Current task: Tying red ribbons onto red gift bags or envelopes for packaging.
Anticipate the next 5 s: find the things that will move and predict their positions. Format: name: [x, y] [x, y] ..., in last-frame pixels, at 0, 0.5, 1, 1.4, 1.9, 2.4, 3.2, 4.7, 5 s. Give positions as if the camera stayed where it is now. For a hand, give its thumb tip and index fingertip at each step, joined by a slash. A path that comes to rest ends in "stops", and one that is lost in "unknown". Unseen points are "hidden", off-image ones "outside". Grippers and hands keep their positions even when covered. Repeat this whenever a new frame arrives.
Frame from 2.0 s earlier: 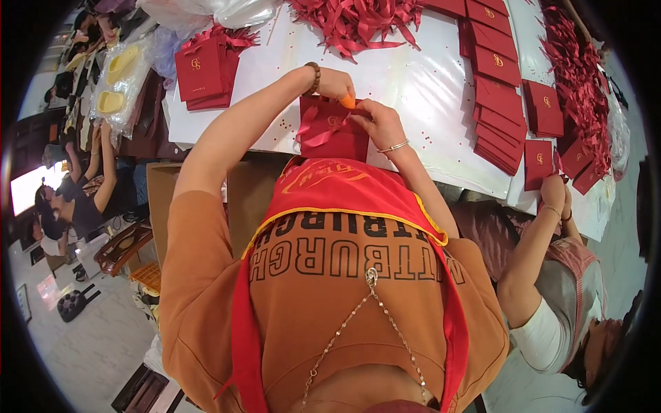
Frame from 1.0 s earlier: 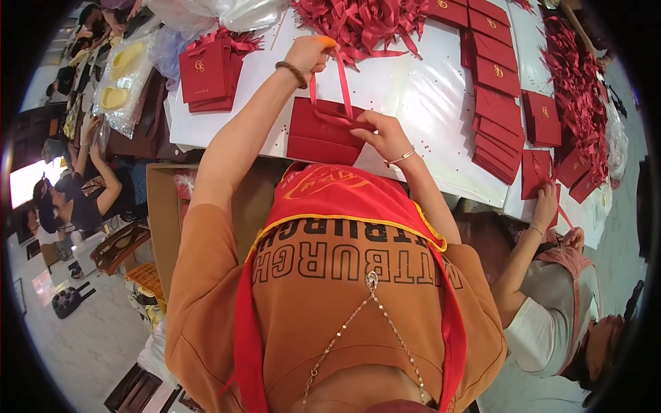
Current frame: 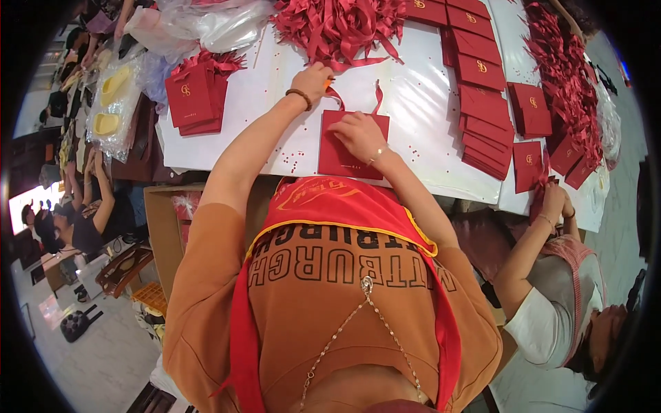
red gift bag with gold logo: [352, 147] [350, 145] [348, 152] [348, 152] [347, 154] [343, 153] [340, 151] [345, 150] [345, 150]
red satin ribbon: [356, 63] [257, 100] [264, 124] [266, 124] [274, 126] [303, 146] [315, 135] [357, 104] [358, 105]
left hand: [328, 81]/[329, 79] [269, 137]/[263, 136] [331, 121]/[332, 117] [330, 121]/[332, 118] [336, 121]/[338, 118] [332, 116]/[323, 117] [335, 97]/[331, 100] [349, 127]/[354, 124] [352, 127]/[356, 125]
right hand: [339, 130]/[335, 124] [348, 121]/[347, 107] [342, 128]/[345, 115] [340, 130]/[342, 116] [340, 131]/[340, 116] [336, 135]/[342, 123] [333, 135]/[335, 129] [363, 135]/[366, 125] [363, 136]/[369, 127]

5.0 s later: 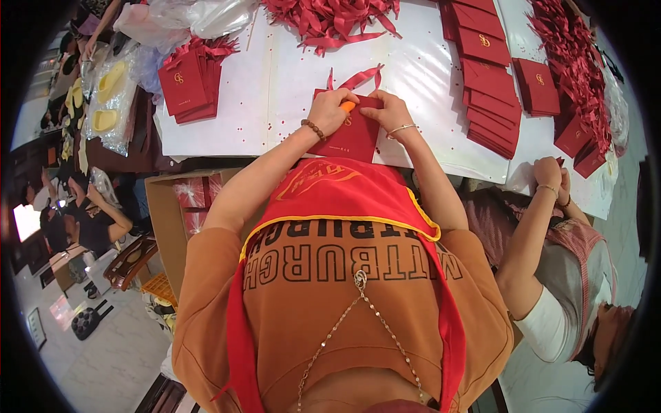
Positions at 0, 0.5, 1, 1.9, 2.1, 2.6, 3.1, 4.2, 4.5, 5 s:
red gift bag with gold logo: [345, 128] [344, 128] [342, 131] [339, 132] [338, 128] [336, 128] [331, 127] [244, 101] [185, 85] [197, 85]
red satin ribbon: [356, 81] [353, 80] [352, 80] [331, 127] [335, 128] [335, 128] [334, 120] [249, 56] [180, 54] hidden
left hand: [351, 104]/[355, 101] [353, 102]/[353, 100] [354, 101]/[359, 94] [354, 98]/[355, 99] [355, 74]/[353, 77] [337, 83]/[345, 86] [348, 83]/[342, 87] [239, 101]/[228, 87] [170, 90]/[165, 84] [188, 88]/[190, 87]
right hand: [363, 112]/[369, 104] [359, 111]/[365, 104] [360, 113]/[361, 100] [362, 114]/[362, 105] [362, 115]/[362, 106] [361, 115]/[361, 105] [346, 122]/[361, 86] [270, 82]/[284, 62] [237, 119]/[241, 100] [207, 101]/[225, 81]

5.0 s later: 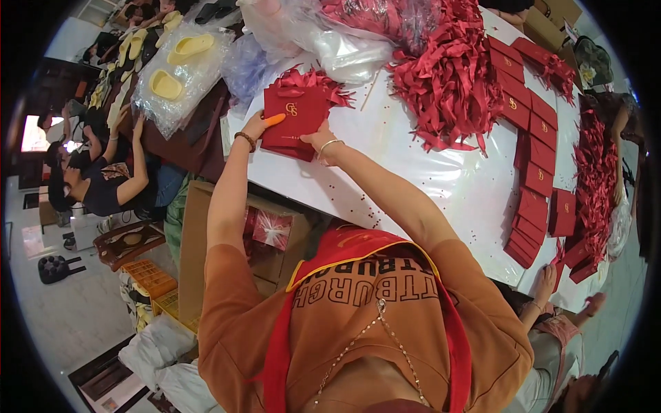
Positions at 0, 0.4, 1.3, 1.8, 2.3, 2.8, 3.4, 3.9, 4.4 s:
red gift bag with gold logo: [291, 116] [315, 129] hidden hidden hidden hidden hidden hidden hidden
stack of red gift bags with ribbons: [295, 122] [320, 123] [349, 144] [363, 146] [360, 144] stops
left hand: [283, 114]/[279, 112] [306, 127]/[294, 111] [315, 163]/[312, 105] [350, 172]/[322, 116] [353, 158]/[314, 109] [352, 156]/[325, 117] [346, 162]/[343, 139] [342, 167]/[341, 144] unknown
right hand: [299, 139]/[318, 124] [320, 166]/[329, 148] [372, 160]/[380, 118] [383, 119]/[396, 91] [379, 117]/[378, 104] [376, 123]/[378, 111] [372, 185]/[388, 118] [378, 187]/[377, 150] [385, 158]/[375, 148]

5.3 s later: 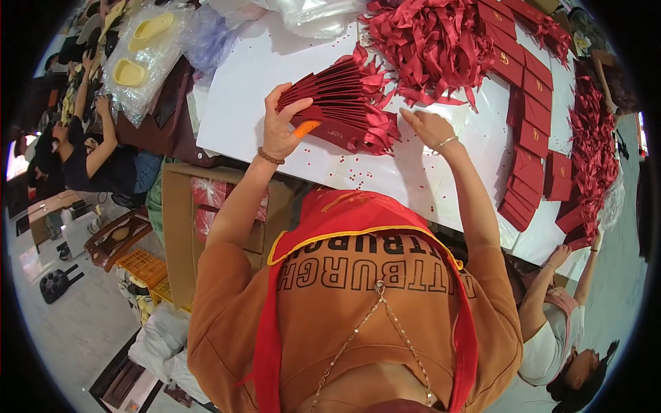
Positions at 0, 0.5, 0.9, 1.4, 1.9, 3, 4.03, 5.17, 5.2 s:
stack of red gift bags with ribbons: [333, 103] [330, 99] [331, 98] [332, 92] [332, 100] [330, 96] [333, 106] [259, 139] [261, 141]
left hand: [316, 124]/[309, 100] [317, 119]/[309, 96] [317, 117]/[309, 95] [318, 111]/[308, 92] [318, 113]/[308, 94] [317, 109]/[324, 73] [311, 109]/[318, 91] [251, 135]/[256, 128] [251, 135]/[257, 128]
right hand: [407, 123]/[399, 110] [371, 129]/[363, 86] [359, 112]/[359, 83] [374, 104]/[382, 67] [351, 125]/[349, 71] [338, 114]/[343, 68] [355, 114]/[358, 106] [278, 112]/[277, 123] [276, 108]/[274, 116]

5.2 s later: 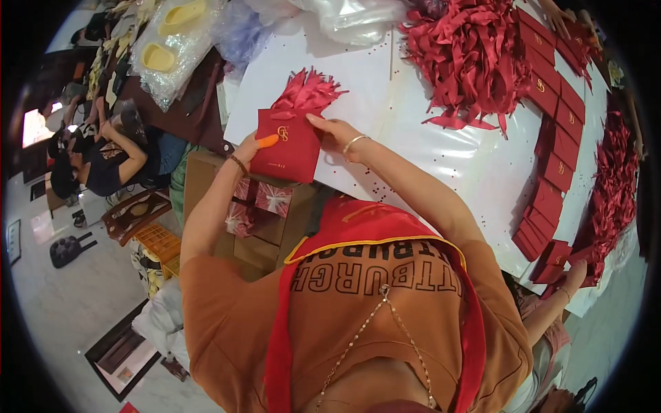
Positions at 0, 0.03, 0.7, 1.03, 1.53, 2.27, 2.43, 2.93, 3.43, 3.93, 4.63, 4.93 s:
stack of red gift bags with ribbons: [287, 144] [288, 146] [296, 129] [298, 146] [279, 115] [290, 58] [283, 55] [281, 61] [288, 55] [287, 52] stops
left hand: [279, 138]/[284, 129] [279, 138]/[285, 130] [275, 124]/[290, 117] [282, 134]/[292, 124] [263, 102]/[271, 93] [288, 48]/[289, 43] [282, 47]/[283, 40] [276, 52]/[272, 46] [275, 55]/[289, 37] [263, 38]/[277, 21] [477, 101]/[487, 93] [465, 95]/[479, 83]
right hand: [308, 121]/[306, 130] [306, 118]/[304, 122] [307, 124]/[311, 89] [314, 104]/[321, 90] [346, 60]/[348, 65] [308, 62]/[331, 37] [300, 62]/[321, 31] [297, 61]/[311, 46] [307, 79]/[314, 56] [481, 158]/[480, 151] [505, 134]/[505, 128] [526, 99]/[522, 98]

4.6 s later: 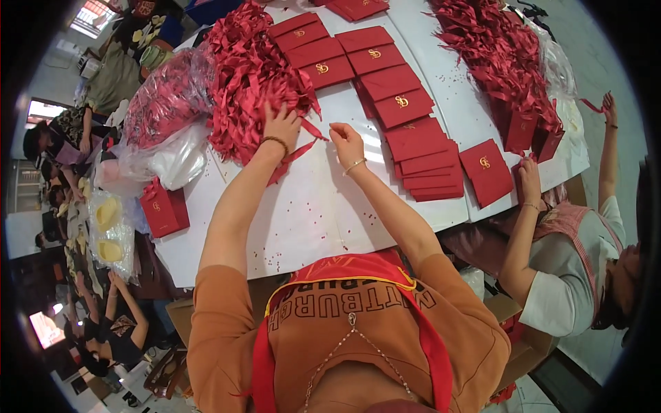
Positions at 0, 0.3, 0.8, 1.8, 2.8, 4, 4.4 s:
stack of flat red gift bags: [326, 72] [326, 72] [320, 68] [316, 227] [320, 228] [318, 242] [319, 240]
left hand: [293, 131]/[296, 116] [282, 136]/[284, 117] [284, 137]/[286, 123] [310, 219]/[300, 199] [216, 184]/[220, 182] [295, 227]/[294, 219] [297, 221]/[299, 217]
right hand: [329, 131]/[329, 125] [333, 83]/[333, 85] [324, 60]/[325, 66] [312, 212]/[301, 190] [311, 222]/[301, 195] [312, 224]/[304, 206] [313, 218]/[309, 205]

